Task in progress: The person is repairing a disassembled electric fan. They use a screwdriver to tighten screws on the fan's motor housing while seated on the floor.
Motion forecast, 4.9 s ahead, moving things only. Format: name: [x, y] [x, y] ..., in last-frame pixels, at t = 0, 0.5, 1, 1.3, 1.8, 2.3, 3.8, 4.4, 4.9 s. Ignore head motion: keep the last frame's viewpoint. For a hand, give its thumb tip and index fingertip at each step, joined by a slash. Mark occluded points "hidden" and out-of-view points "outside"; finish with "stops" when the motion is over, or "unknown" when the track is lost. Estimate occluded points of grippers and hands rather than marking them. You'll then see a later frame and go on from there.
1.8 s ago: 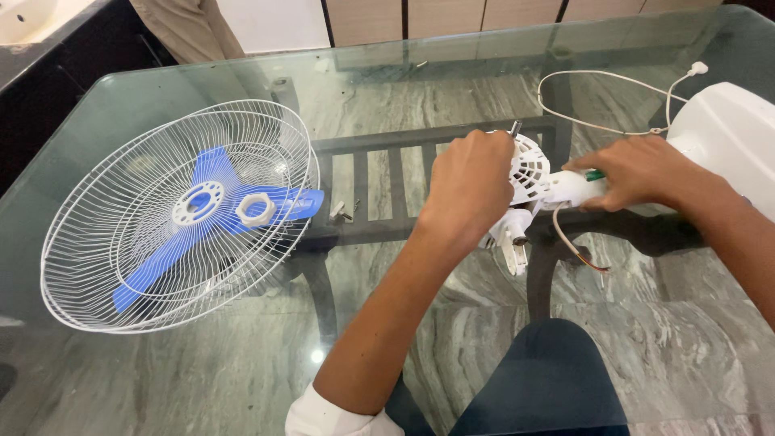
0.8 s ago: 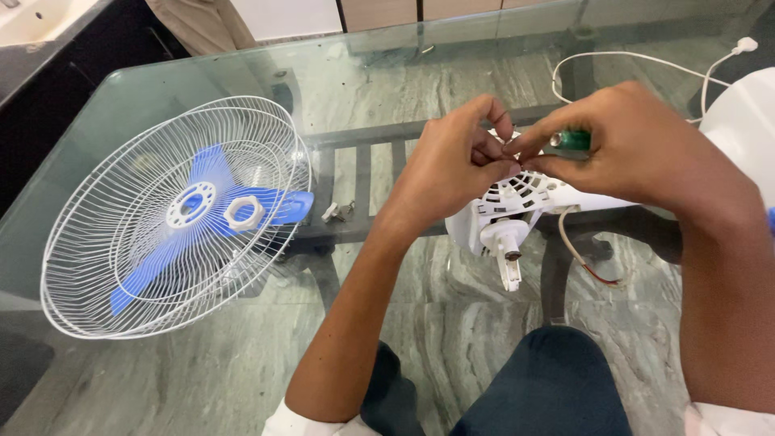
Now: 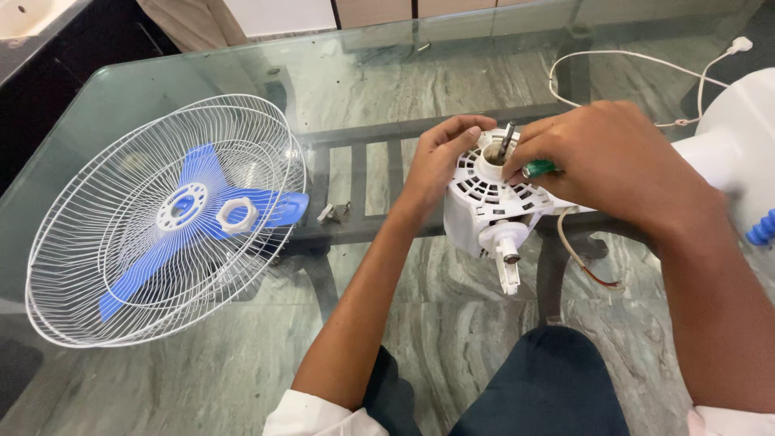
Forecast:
green-handled screwdriver: [540, 168] [542, 170] [535, 175] [536, 174] [541, 174] [528, 173] [558, 126] [545, 132] [541, 134]
left hand: [479, 130]/[492, 120] [471, 130]/[498, 129] [468, 129]/[498, 129] [469, 128]/[499, 128] [467, 130]/[495, 130] [469, 129]/[497, 129] [499, 188]/[504, 138] stops
right hand: [529, 192]/[509, 179] [532, 193]/[510, 180] [531, 198]/[505, 180] [526, 197]/[500, 180] [521, 198]/[494, 179] [521, 191]/[500, 176] [554, 113]/[560, 105] [544, 119]/[547, 103] [535, 125]/[546, 109]

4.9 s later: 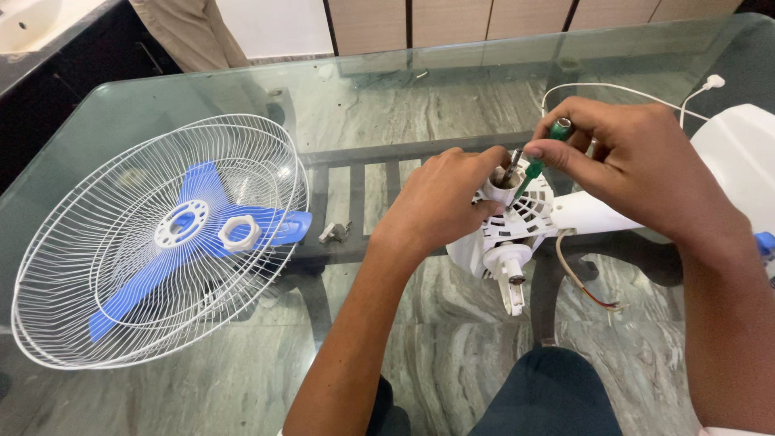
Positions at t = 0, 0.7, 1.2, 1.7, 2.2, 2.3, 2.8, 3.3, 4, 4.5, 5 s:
left hand: [499, 211]/[501, 167] [503, 205]/[499, 165] [488, 210]/[493, 203] [497, 211]/[502, 203] [488, 206]/[491, 204] [490, 206]/[492, 204] [492, 206]/[496, 204] stops
right hand: [534, 154]/[543, 139] [518, 148]/[553, 140] [540, 138]/[549, 138] [530, 142]/[543, 135] [514, 145]/[527, 140] [516, 144]/[530, 138] [517, 145]/[534, 138] [517, 148]/[532, 140] [540, 149]/[523, 138] [535, 150]/[531, 129] [523, 154]/[530, 132]

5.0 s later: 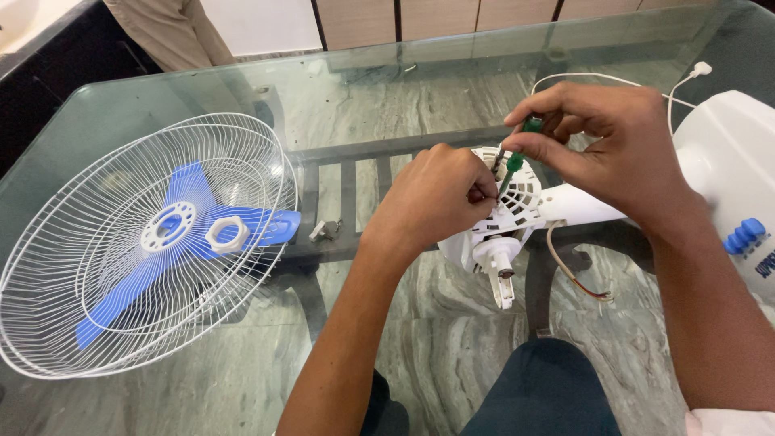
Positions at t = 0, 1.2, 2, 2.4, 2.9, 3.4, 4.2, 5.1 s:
right hand: [512, 144]/[518, 121] [546, 125]/[528, 125] [526, 135]/[524, 118] [525, 135]/[526, 118] [526, 138]/[525, 119] [525, 136]/[521, 117] [491, 148]/[496, 119] [525, 143]/[539, 113]

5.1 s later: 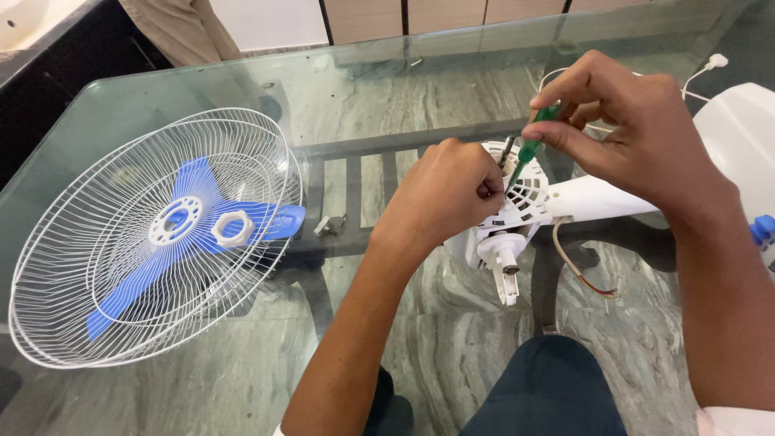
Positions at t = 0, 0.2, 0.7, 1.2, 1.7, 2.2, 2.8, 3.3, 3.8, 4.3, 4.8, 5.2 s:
green-handled screwdriver: [530, 145] [532, 150] [524, 155] [522, 153] [529, 148] [533, 157] [526, 149] [533, 147] [571, 125] [585, 122] [573, 126] [569, 129]
left hand: [490, 194]/[493, 193] [489, 196]/[494, 194] [491, 195]/[495, 194] [492, 198]/[497, 194] [490, 197]/[497, 194] [489, 197]/[496, 195] [495, 194]/[495, 193] [498, 195]/[498, 193] [494, 207]/[503, 196] [488, 199]/[480, 204] [473, 207]/[488, 208] [473, 209]/[479, 211]
right hand: [535, 137]/[550, 105] [521, 140]/[552, 110] [532, 145]/[529, 118] [520, 140]/[533, 112] [521, 126]/[546, 108] [512, 143]/[560, 121] [521, 141]/[540, 103] [523, 136]/[558, 105] [565, 113]/[604, 92] [579, 109]/[613, 75] [557, 116]/[597, 86] [552, 119]/[590, 87]

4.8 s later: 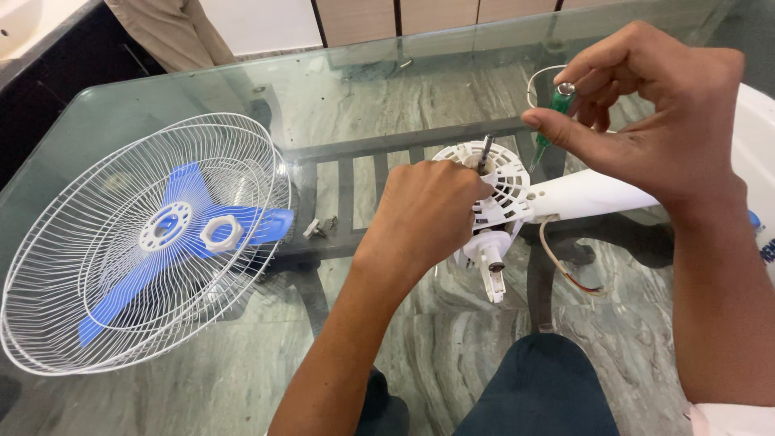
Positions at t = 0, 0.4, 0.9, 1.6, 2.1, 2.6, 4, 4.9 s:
green-handled screwdriver: [551, 124] [547, 126] [535, 132] [501, 146] stops
left hand: [459, 206]/[474, 206] [459, 207]/[465, 210] [449, 183]/[444, 188] [464, 189]/[447, 190] stops
right hand: [535, 113]/[572, 83] [530, 116]/[565, 84] [534, 122]/[547, 85] [516, 133]/[491, 105] [522, 130]/[492, 109] [528, 124]/[498, 103] [519, 127]/[502, 100] [512, 132]/[503, 102]

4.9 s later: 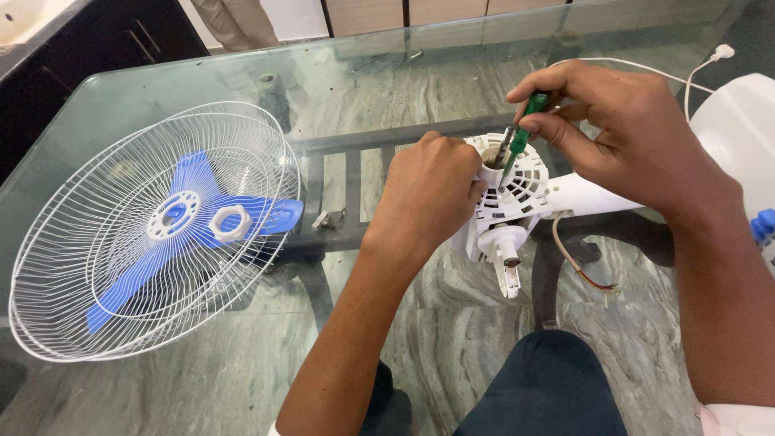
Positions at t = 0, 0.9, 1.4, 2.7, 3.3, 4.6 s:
left hand: [479, 183]/[461, 181] [480, 184]/[460, 182] [479, 185]/[462, 181] [517, 175]/[518, 160] [509, 172]/[517, 164] [512, 184]/[516, 166]
right hand: [529, 125]/[520, 95] [517, 136]/[520, 99] [517, 136]/[520, 99] [502, 141]/[536, 114] [532, 119]/[523, 97] [524, 130]/[532, 103]

